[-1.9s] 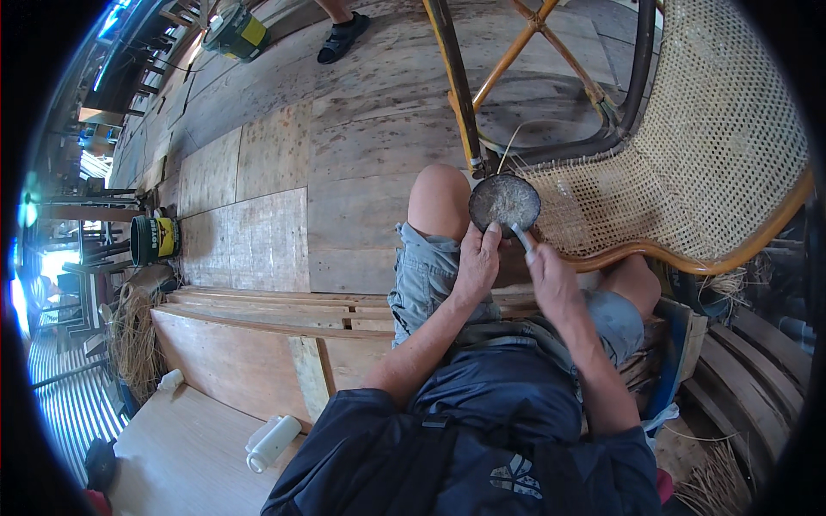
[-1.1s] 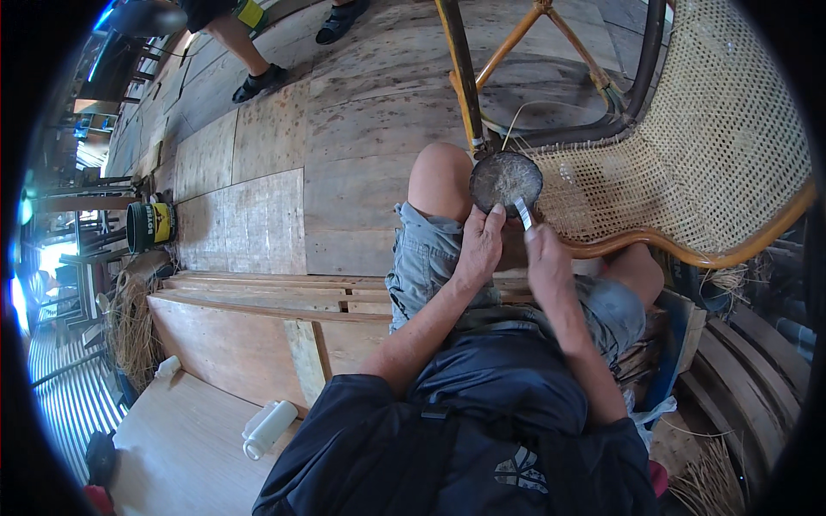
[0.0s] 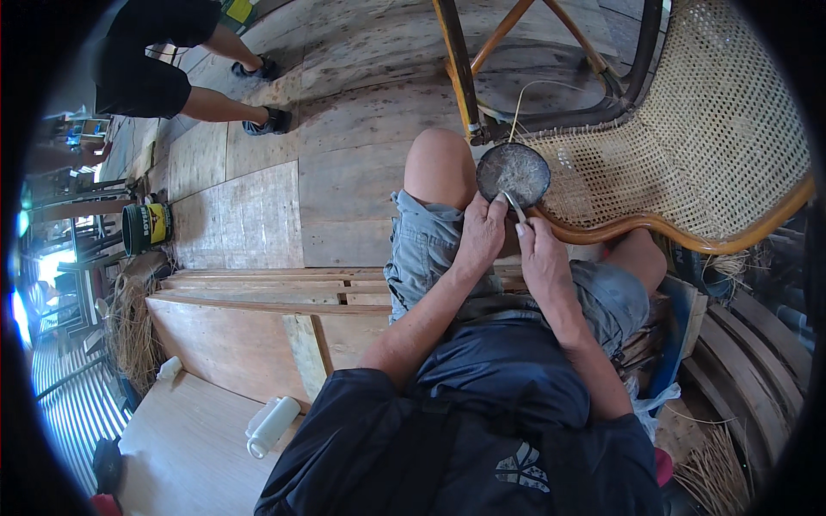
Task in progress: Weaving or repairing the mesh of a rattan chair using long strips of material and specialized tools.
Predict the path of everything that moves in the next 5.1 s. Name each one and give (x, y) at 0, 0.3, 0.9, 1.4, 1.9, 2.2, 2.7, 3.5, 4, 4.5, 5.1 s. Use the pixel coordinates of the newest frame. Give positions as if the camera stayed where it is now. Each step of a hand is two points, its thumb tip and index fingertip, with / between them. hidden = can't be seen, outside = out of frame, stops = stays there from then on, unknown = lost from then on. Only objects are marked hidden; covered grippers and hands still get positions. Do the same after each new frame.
small knife: (519, 212) (519, 213) (527, 203) (523, 205) (543, 201) (537, 196) (569, 193) (551, 189) (555, 205) (533, 191) (541, 177)
thin rattan strip: (520, 98) (528, 92) (537, 88) (541, 89) (543, 86) (544, 86) (534, 86) (545, 85) (540, 88) (530, 91) (532, 87)
right hand: (531, 220)/(533, 225) (524, 219)/(530, 221) (549, 210)/(559, 207) (543, 215)/(552, 212) (557, 216)/(563, 211) (549, 210)/(559, 207) (567, 204)/(573, 200) (552, 205)/(562, 204) (559, 211)/(564, 213) (540, 201)/(531, 216) (541, 196)/(531, 210)

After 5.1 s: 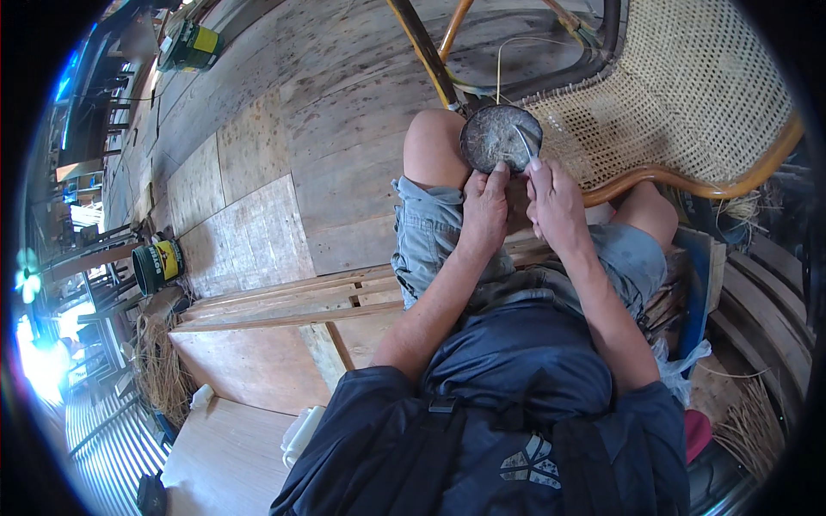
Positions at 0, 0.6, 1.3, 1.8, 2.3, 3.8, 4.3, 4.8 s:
round metal sizing plate: (501, 139) (498, 141) (490, 141) (493, 142) (507, 149) (588, 127) (581, 104) (551, 86)
small knife: (528, 148) (528, 163) (525, 170) (510, 175) (521, 177) (625, 215) (656, 120) (637, 101)
thin rattan strip: (499, 58) (497, 62) (489, 67) (490, 65) (499, 63) (604, 38) (573, 15) (536, 10)
left hand: (500, 164)/(510, 172) (501, 168)/(516, 176) (495, 166)/(510, 165) (498, 169)/(510, 185) (505, 176)/(513, 171) (562, 150)/(575, 150) (560, 121)/(560, 123) (532, 105)/(532, 109)
right hand: (531, 168)/(524, 184) (530, 183)/(526, 194) (527, 184)/(526, 190) (521, 184)/(521, 189) (533, 187)/(541, 183) (627, 237)/(642, 222) (658, 153)/(663, 149) (644, 127)/(654, 128)

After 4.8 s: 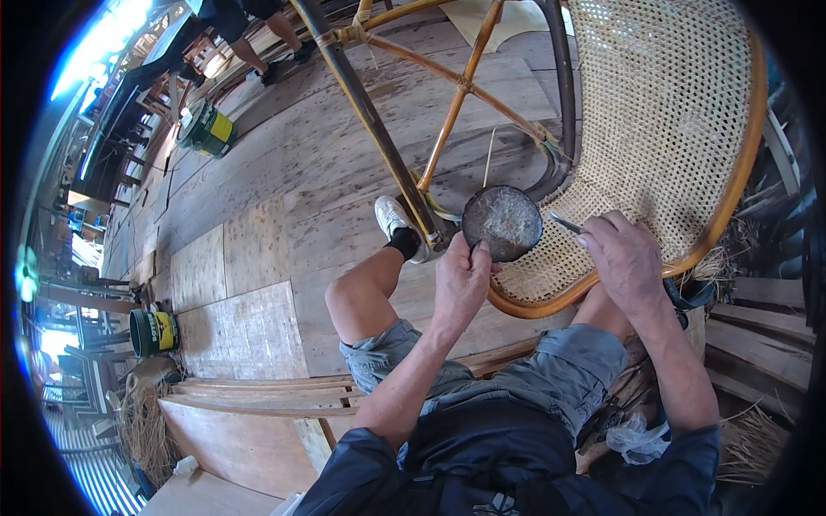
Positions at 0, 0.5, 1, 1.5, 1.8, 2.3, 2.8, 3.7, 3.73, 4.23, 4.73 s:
small knife: (569, 226) (554, 211) (539, 222) (522, 233) (530, 215) (526, 225) (522, 229) (530, 216) (535, 214) (523, 226) (545, 230)
thin rattan strip: (489, 155) (489, 149) (506, 159) (516, 170) (524, 172) (526, 170) (527, 164) (516, 155) stops
right hand: (576, 247)/(585, 245) (560, 241)/(565, 240) (549, 239)/(555, 239) (540, 234)/(549, 233) (540, 230)/(549, 228) (541, 230)/(550, 229) (544, 229)/(553, 230) (543, 223)/(553, 226) (546, 221)/(555, 224) (541, 233)/(551, 237) (556, 240)/(567, 247)

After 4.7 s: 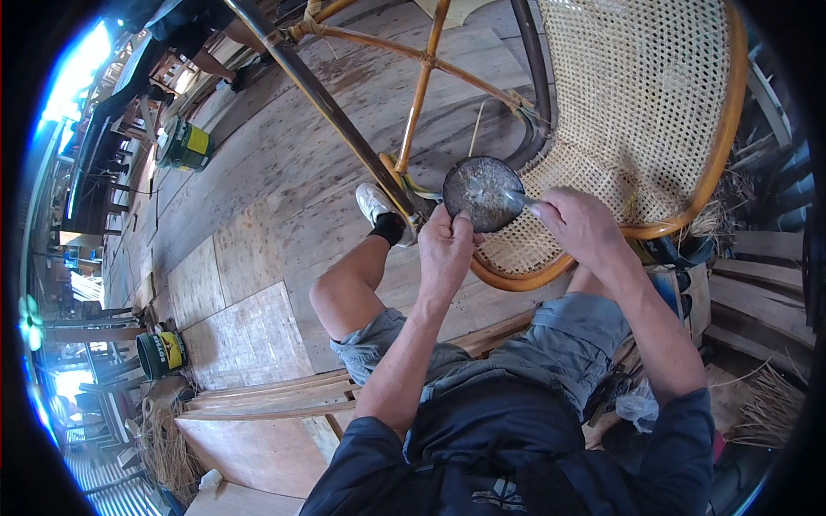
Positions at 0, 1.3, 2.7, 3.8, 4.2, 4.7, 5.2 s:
round metal sizing plate: (483, 195) (463, 188) (450, 186) (447, 180) (456, 182) (520, 216) (549, 234)
small knife: (521, 199) (488, 215) (471, 202) (476, 192) (481, 192) (552, 215) (544, 237)
thin rattan strip: (476, 126) (452, 126) (448, 123) (450, 120) (459, 125) hidden hidden
left hand: (464, 210)/(471, 213) (469, 211)/(483, 210) (456, 206)/(470, 202) (458, 208)/(470, 201) (460, 211)/(472, 209) (510, 238)/(520, 246) (542, 261)/(546, 266)
right hand: (534, 208)/(547, 214) (497, 224)/(506, 236) (476, 218)/(489, 232) (478, 204)/(487, 211) (476, 211)/(485, 221) (547, 231)/(555, 214) (556, 244)/(562, 241)

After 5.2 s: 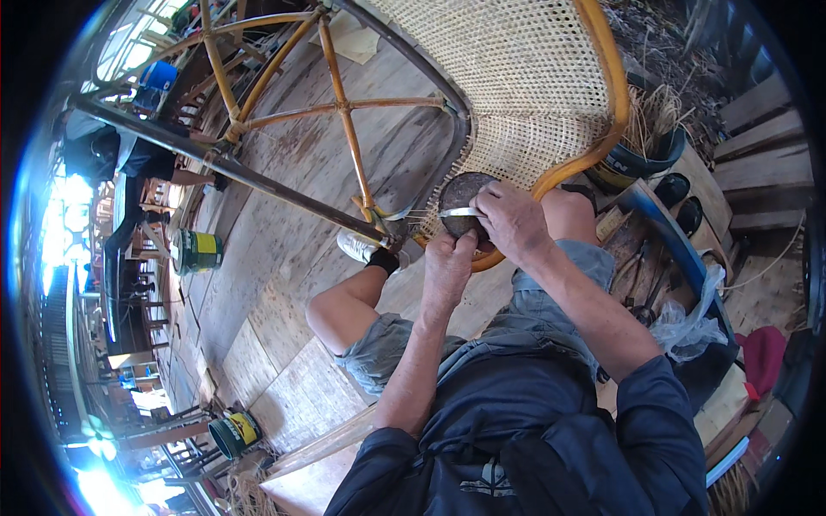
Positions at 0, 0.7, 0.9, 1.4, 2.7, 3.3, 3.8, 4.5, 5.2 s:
round metal sizing plate: (470, 206) (480, 186) (477, 181) (470, 184) (484, 184) (523, 173) (562, 213) (561, 226) (563, 230)
small knife: (462, 212) (534, 194) (500, 184) (472, 190) (457, 221) hidden hidden hidden hidden
black pouch: (701, 374) (701, 374) (701, 374) (701, 374) (701, 374) (701, 374) (701, 364) (697, 347) (696, 356)
left hand: (472, 233)/(483, 236) (479, 215)/(493, 222) (483, 209)/(489, 206) (479, 212)/(489, 206) (480, 214)/(486, 226) (521, 194)/(520, 203) (549, 220)/(546, 234) (551, 236)/(544, 245) (553, 243)/(548, 252)
right hand: (478, 212)/(481, 207) (515, 191)/(517, 182) (501, 190)/(504, 178) (483, 185)/(475, 174) (472, 214)/(473, 213) (614, 299)/(625, 289) (716, 378)/(724, 378) (656, 347)/(673, 337) (687, 368)/(694, 362)

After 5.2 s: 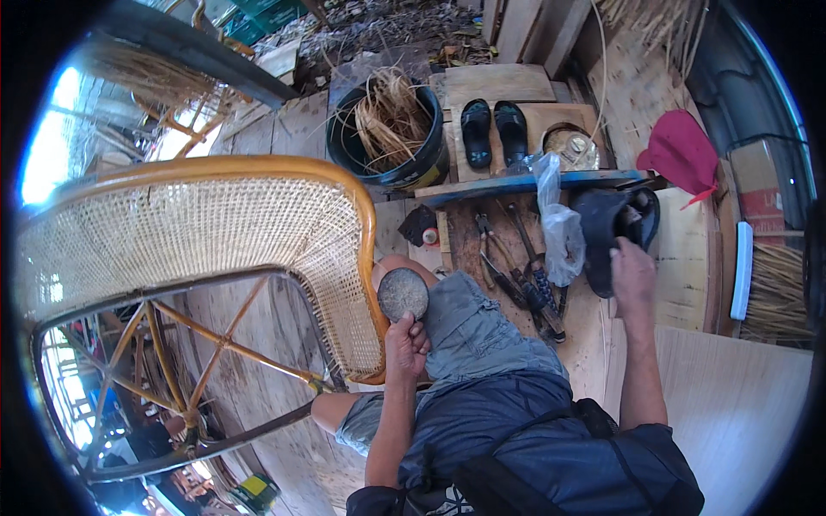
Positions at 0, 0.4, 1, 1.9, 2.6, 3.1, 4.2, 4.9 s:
round metal sizing plate: (403, 295) (384, 311) (362, 355) (347, 383) (325, 395) (336, 385) (298, 401) (182, 228)
thin rattan strip: hidden hidden hidden hidden (282, 349) (279, 369) (257, 373) (282, 407)
left hand: (406, 312)/(409, 321) (391, 327)/(397, 334) (371, 369)/(376, 377) (355, 394)/(366, 404) (341, 400)/(349, 406) (345, 403)/(353, 398) (316, 405)/(332, 405) (322, 461)/(316, 450)
right hand: (614, 256)/(617, 242) (544, 236)/(535, 226) (541, 207)/(548, 192) (389, 317)/(386, 317) (542, 214)/(542, 202) (345, 378)/(339, 373) (306, 401)/(282, 389) (181, 223)/(183, 204)

